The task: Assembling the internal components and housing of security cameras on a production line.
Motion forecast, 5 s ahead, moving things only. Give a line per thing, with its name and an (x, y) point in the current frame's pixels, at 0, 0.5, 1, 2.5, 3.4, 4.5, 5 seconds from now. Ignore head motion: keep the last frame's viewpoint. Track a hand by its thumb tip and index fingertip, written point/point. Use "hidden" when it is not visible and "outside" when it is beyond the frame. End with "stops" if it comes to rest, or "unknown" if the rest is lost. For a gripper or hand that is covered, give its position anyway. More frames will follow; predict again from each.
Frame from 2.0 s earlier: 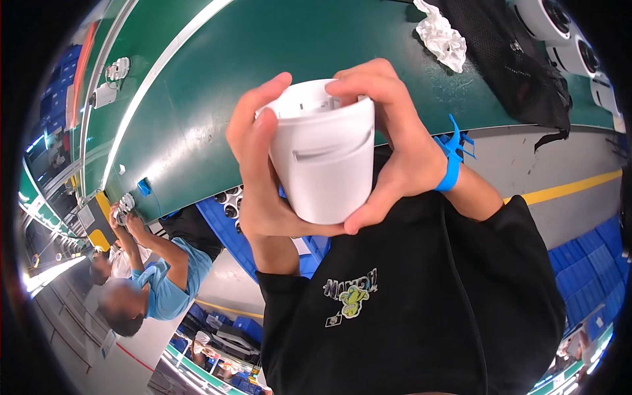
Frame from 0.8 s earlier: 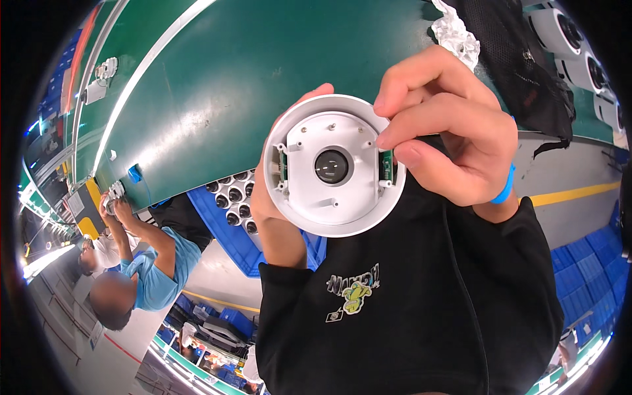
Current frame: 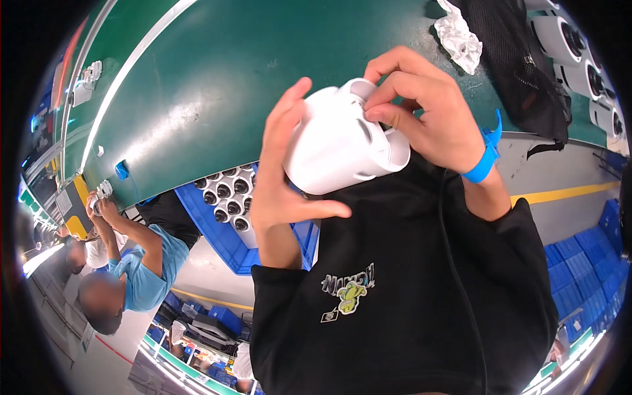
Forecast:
white cylindrical camera housing: (336, 143) (314, 123) (316, 119) (301, 109) (310, 65) (378, 2) (405, 14)
white lens module with wired circuit boards: (369, 130) (361, 64) (387, 92) (342, 89) (315, 23) outside (404, 15)
left hand: (351, 200)/(303, 99) (326, 177)/(276, 85) (339, 166)/(282, 88) (330, 146)/(269, 86) (340, 107)/(273, 50) unknown
right hand: (373, 114)/(378, 105) (390, 50)/(391, 54) (392, 57)/(390, 56) (344, 64)/(355, 57) (352, 26)/(319, 3) (389, 59)/outside (382, 86)/outside

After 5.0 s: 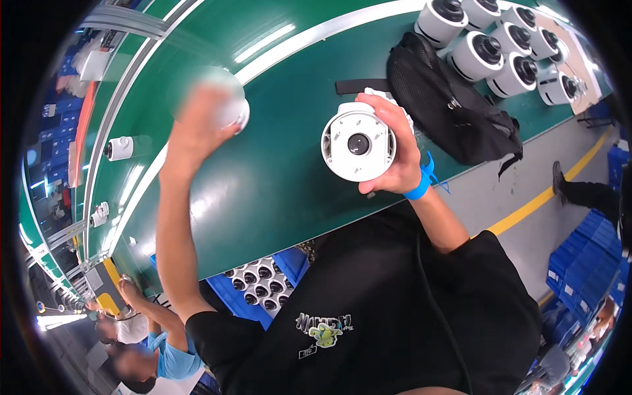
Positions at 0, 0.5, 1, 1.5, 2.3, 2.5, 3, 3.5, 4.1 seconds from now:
white cylindrical camera housing: (358, 143) (372, 165) (368, 171) (352, 176) (358, 170) (360, 171) (355, 171) (356, 171) (374, 147)
white lens module with wired circuit boards: (358, 144) (371, 166) (364, 172) (333, 187) (350, 174) (352, 173) (348, 177) (355, 171) (373, 150)
white lens module with wired circuit boards: (231, 111) (268, 137) (261, 140) stops
left hand: (232, 127)/(229, 98) (273, 147)/(265, 117) (357, 199)/(354, 193) (334, 206)/(326, 204) (352, 198)/(345, 191) (351, 196)/(344, 191) (342, 197)/(339, 190) (352, 193)/(346, 183) (376, 188)/(367, 164)
right hand: (356, 197)/(373, 109) (365, 212)/(391, 131) (363, 210)/(382, 141) (353, 219)/(351, 145) (355, 212)/(355, 140) (358, 212)/(357, 142) (353, 212)/(352, 143) (355, 210)/(353, 140) (363, 190)/(371, 114)

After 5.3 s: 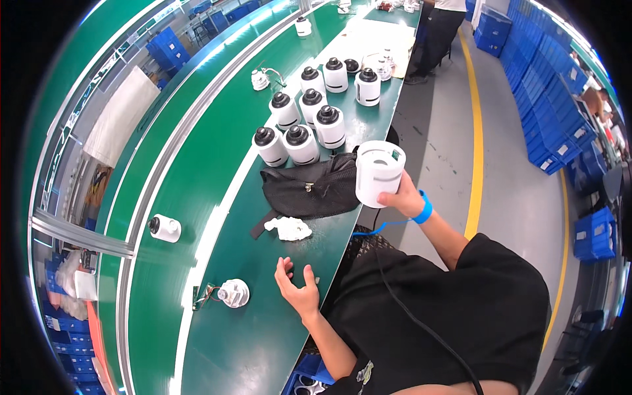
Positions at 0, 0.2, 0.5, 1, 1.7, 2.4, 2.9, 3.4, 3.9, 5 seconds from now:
white cylindrical camera housing: (378, 175) (352, 207) (327, 242) (319, 229) (311, 216) (298, 238) (286, 231) (284, 249) (282, 247) (281, 237)
white lens module with wired circuit boards: (379, 158) (348, 207) (309, 250) (304, 240) (289, 246) (254, 272) (266, 281) (265, 283) hidden hidden
left hand: (307, 266)/(280, 257) (302, 268)/(282, 262) (319, 253)/(311, 245) (317, 246)/(316, 236) (305, 253)/(282, 255) (273, 272)/(246, 274) (282, 280)/(261, 285) (266, 272)/(249, 273) (273, 263)/(272, 264) (267, 245)/(262, 251)
right hand: (376, 199)/(374, 159) (363, 234)/(346, 182) (346, 254)/(312, 225) (337, 242)/(303, 213) (332, 234)/(297, 194) (316, 258)/(283, 217) (302, 243)/(275, 211) (297, 244)/(273, 236) (293, 243)/(272, 240) (293, 238)/(274, 228)

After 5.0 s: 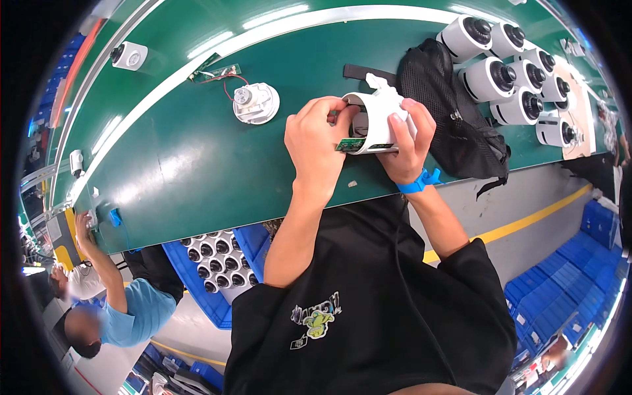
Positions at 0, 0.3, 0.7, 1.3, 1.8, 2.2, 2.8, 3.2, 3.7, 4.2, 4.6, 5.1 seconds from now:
white cylindrical camera housing: (377, 122) (376, 122) (377, 119) (379, 123) (390, 120) (384, 122) (384, 122) (385, 117) (388, 109) stops
left hand: (354, 111)/(343, 109) (351, 108)/(342, 109) (352, 107)/(341, 105) (356, 112)/(356, 101) (372, 110)/(367, 86) (363, 119)/(369, 102) (362, 113)/(355, 89) (360, 109)/(353, 96) (354, 93)/(348, 92) (357, 99)/(349, 95) (322, 101)/(317, 106) (193, 23)/(155, 22)
right hand: (380, 130)/(390, 115) (371, 130)/(392, 116) (371, 127)/(395, 113) (375, 127)/(389, 118) (376, 126)/(404, 113) (375, 125)/(400, 110) (374, 125)/(405, 110) (379, 122)/(412, 107) (372, 124)/(407, 103) (375, 119)/(411, 102) (374, 118)/(416, 95) (373, 128)/(415, 97)

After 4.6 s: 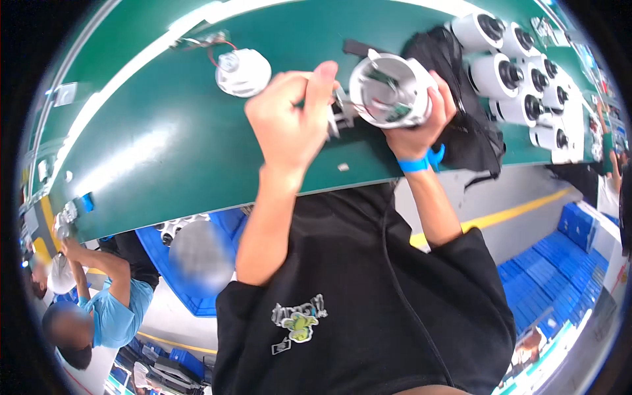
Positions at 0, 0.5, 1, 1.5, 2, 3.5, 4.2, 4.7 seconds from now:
white cylindrical camera housing: (391, 91) (390, 97) (388, 109) (400, 91) (378, 107) (362, 102) (378, 95) (398, 115)
white lens module with wired circuit boards: (339, 111) (339, 111) (339, 111) (337, 101) (325, 149) hidden (317, 126) (381, 94)
white lens module with wired circuit boards: hidden outside outside (111, 78) (139, 100) (134, 105) stops
left hand: (331, 77)/(323, 83) outside outside (116, 75)/(104, 56) (147, 100)/(132, 75) (341, 87)/(325, 85) (322, 149)/(301, 101) (359, 122)/(397, 56)
right hand: (377, 102)/(429, 84) (374, 113)/(426, 87) (380, 113)/(426, 88) (375, 110)/(433, 80) (368, 113)/(415, 99) (370, 113)/(386, 102) (363, 121)/(416, 83) (384, 156)/(411, 86)

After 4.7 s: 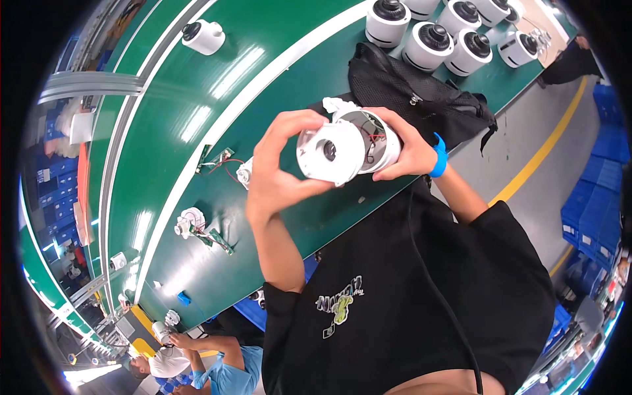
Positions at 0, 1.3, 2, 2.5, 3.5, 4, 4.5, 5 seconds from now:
white cylindrical camera housing: (369, 141) (328, 151) (327, 171) (327, 171) (327, 171) (327, 171) (332, 170) (324, 177)
white lens module with wired circuit boards: (330, 153) (302, 115) (290, 135) (290, 135) (290, 135) (290, 135) (311, 133) (314, 173)
left hand: (333, 176)/(320, 124) (331, 129)/(275, 118) (416, 108)/(408, 109) (486, 141)/(481, 138) (451, 208)/(457, 189) (329, 133)/(267, 118) (350, 152)/(301, 138) (358, 174)/(300, 158)
right hand: (375, 180)/(360, 117) (353, 63)/(351, 50) (405, 78)/(399, 54) (489, 269)/(493, 230) (507, 177)/(501, 176) (477, 143)/(476, 139) (348, 194)/(351, 124) (351, 199)/(338, 135)

